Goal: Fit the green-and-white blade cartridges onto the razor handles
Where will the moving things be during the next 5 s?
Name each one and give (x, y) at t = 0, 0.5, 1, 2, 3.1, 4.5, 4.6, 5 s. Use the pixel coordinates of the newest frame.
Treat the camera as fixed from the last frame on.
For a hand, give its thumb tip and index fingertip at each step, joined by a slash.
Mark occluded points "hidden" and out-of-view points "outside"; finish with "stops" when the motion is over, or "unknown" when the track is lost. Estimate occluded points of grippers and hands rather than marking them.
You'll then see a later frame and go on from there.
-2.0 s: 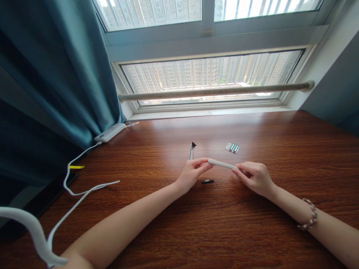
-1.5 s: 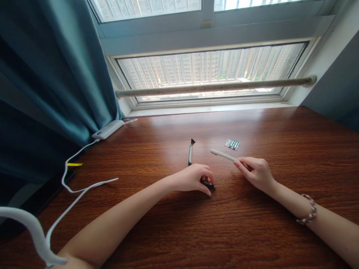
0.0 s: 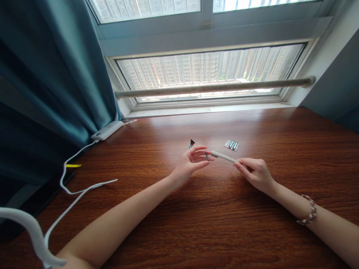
white toothbrush: (225, 157) (223, 161) (224, 162) (224, 162) (225, 161) (228, 153) (228, 154) (231, 151)
green-and-black blade cartridge: (207, 156) (209, 158) (209, 159) (209, 161) (209, 160) (212, 167) stops
left hand: (209, 164)/(208, 150) (212, 167)/(211, 151) (212, 167)/(214, 157) (212, 167)/(212, 162) (213, 170)/(212, 155) (215, 176)/(215, 163) stops
right hand: (236, 166)/(234, 168) (234, 169)/(235, 170) (234, 169)/(234, 169) (234, 169)/(234, 169) (234, 168)/(234, 169) (235, 160)/(232, 156) (235, 160)/(231, 157) (236, 156)/(233, 153)

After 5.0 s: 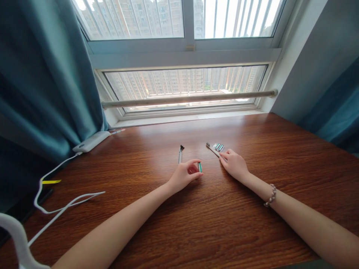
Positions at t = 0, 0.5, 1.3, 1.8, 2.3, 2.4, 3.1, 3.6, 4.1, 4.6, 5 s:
white toothbrush: (215, 152) (228, 147) (230, 151) stops
green-and-black blade cartridge: (200, 167) (200, 167) (202, 170) (205, 175) (207, 178) (208, 177) (208, 174) (209, 174) (207, 177) (208, 178) (212, 172)
clear pack of spare cartridges: (219, 147) (232, 144) stops
left hand: (203, 175)/(202, 164) (204, 174)/(202, 164) (206, 178)/(204, 164) (210, 185)/(206, 170) (212, 189)/(210, 172) (211, 188)/(211, 171) (209, 182)/(207, 171) (208, 177)/(207, 169) (207, 174)/(214, 179) (209, 174)/(213, 181) (182, 155)/(177, 157)
right hand: (221, 157)/(219, 155) (230, 152)/(231, 154) (220, 158)/(219, 155) (210, 178)/(205, 172) (211, 178)/(206, 179) (211, 178)/(206, 174) (211, 182)/(204, 170) (210, 183)/(206, 171) (209, 185)/(205, 170) (209, 186)/(206, 172) (212, 179)/(211, 169)

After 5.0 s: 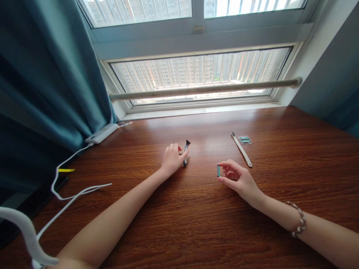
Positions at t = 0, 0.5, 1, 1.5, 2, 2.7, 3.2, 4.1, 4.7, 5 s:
green-and-black blade cartridge: (219, 170) (229, 147) (204, 155) (203, 158) (209, 148) (206, 151) (203, 162) (209, 153) (211, 159) (210, 159)
gray-and-black razor handle: (186, 154) (196, 157) (190, 164) (189, 164) (196, 164) (194, 170) (192, 171) (200, 176) (203, 182) (202, 183)
left hand: (187, 150)/(182, 152) (199, 157)/(194, 156) (199, 156)/(194, 169) (201, 159)/(197, 169) (194, 152)/(206, 160) (199, 157)/(198, 170) (200, 159)/(196, 170) (202, 161)/(212, 173) (210, 172)/(210, 186) (211, 170)/(210, 183)
right hand: (219, 179)/(218, 168) (233, 149)/(229, 149) (203, 164)/(202, 151) (204, 168)/(202, 154) (211, 154)/(208, 147) (211, 156)/(203, 150) (205, 169)/(199, 157) (215, 157)/(202, 152) (220, 162)/(203, 160) (218, 162)/(201, 163)

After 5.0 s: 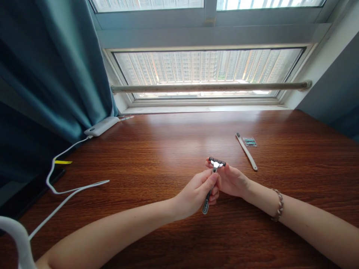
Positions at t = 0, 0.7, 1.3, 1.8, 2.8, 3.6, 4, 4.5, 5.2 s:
green-and-black blade cartridge: (217, 161) (216, 161) (218, 162) (217, 162) (218, 162) (217, 161) (219, 163) (219, 162) (210, 153)
gray-and-black razor handle: (210, 187) (210, 186) (210, 187) (211, 188) (210, 188) (209, 185) (210, 184) (210, 185) (207, 177)
left hand: (219, 173)/(217, 186) (218, 173)/(216, 186) (218, 174)/(216, 187) (217, 174)/(218, 188) (217, 175)/(217, 185) (216, 174)/(215, 185) (217, 175)/(215, 187) (218, 176)/(216, 189) (210, 162)/(216, 168)
right hand: (227, 165)/(207, 163) (226, 164)/(207, 162) (226, 165)/(207, 163) (225, 165)/(204, 165) (227, 166)/(211, 164) (224, 165)/(208, 160) (227, 169)/(209, 159) (227, 167)/(210, 160) (219, 154)/(208, 154)

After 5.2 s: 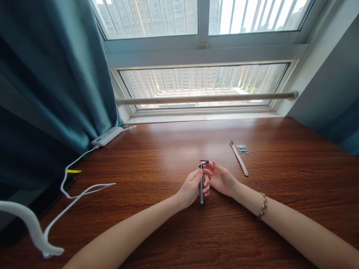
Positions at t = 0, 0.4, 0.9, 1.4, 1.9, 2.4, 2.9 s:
white toothbrush: (239, 158) (239, 158) (239, 158) (242, 154) (264, 156) (275, 156) (282, 156)
green-and-black blade cartridge: (204, 161) (203, 164) (193, 156) (191, 156) (199, 154) (223, 144) (243, 143)
gray-and-black razor handle: (201, 183) (197, 184) (189, 176) (188, 174) (194, 173) (224, 160) (253, 159)
left hand: (204, 170)/(209, 175) (200, 170)/(202, 177) (194, 164)/(198, 168) (192, 163)/(192, 169) (198, 161)/(201, 167) (226, 149)/(227, 154) (254, 149)/(251, 153)
right hand: (212, 162)/(203, 163) (212, 161)/(202, 161) (221, 159)/(225, 163) (246, 162)/(248, 164) (267, 164)/(272, 167) (278, 164)/(283, 167) (256, 166)/(254, 163)

